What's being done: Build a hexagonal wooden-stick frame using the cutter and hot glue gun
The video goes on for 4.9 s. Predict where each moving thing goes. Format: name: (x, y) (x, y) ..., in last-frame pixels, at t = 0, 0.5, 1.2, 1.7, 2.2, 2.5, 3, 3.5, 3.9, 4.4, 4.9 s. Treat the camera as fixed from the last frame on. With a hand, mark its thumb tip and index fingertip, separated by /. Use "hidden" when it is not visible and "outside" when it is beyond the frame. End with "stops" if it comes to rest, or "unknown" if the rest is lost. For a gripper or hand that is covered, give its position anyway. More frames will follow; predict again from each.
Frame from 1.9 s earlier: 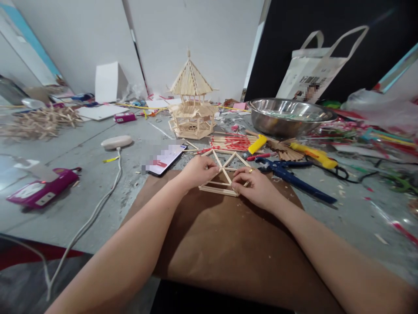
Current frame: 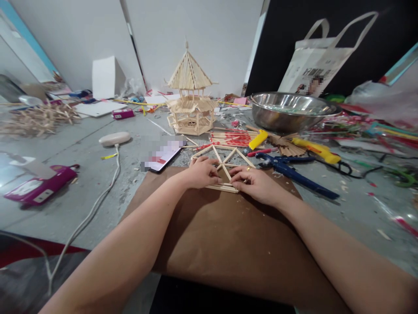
short wooden stick: (221, 184) (220, 183) (221, 182) (221, 183) (222, 179) (231, 181) (223, 170) (219, 163) (231, 156) (250, 171) (270, 195)
blue cutter: (291, 171) (291, 171) (291, 171) (291, 171) (291, 171) (291, 171) (288, 168) (305, 141) (325, 143) (295, 151) (294, 161)
left hand: (222, 182)/(217, 182) (219, 180)/(212, 182) (219, 181)/(211, 182) (217, 181)/(211, 182) (221, 175)/(215, 177) (230, 176)/(231, 178) (233, 161)/(229, 166) (225, 155)/(218, 158) (228, 157)/(226, 155) (241, 166)/(239, 178) (259, 186)/(258, 198)
right hand: (234, 184)/(231, 186) (234, 184)/(231, 186) (234, 182)/(232, 185) (234, 182)/(230, 185) (235, 179)/(232, 183) (238, 172)/(235, 174) (287, 178)/(295, 178) (303, 157)/(314, 147) (309, 152)/(303, 152) (288, 164)/(274, 153) (280, 177)/(269, 167)

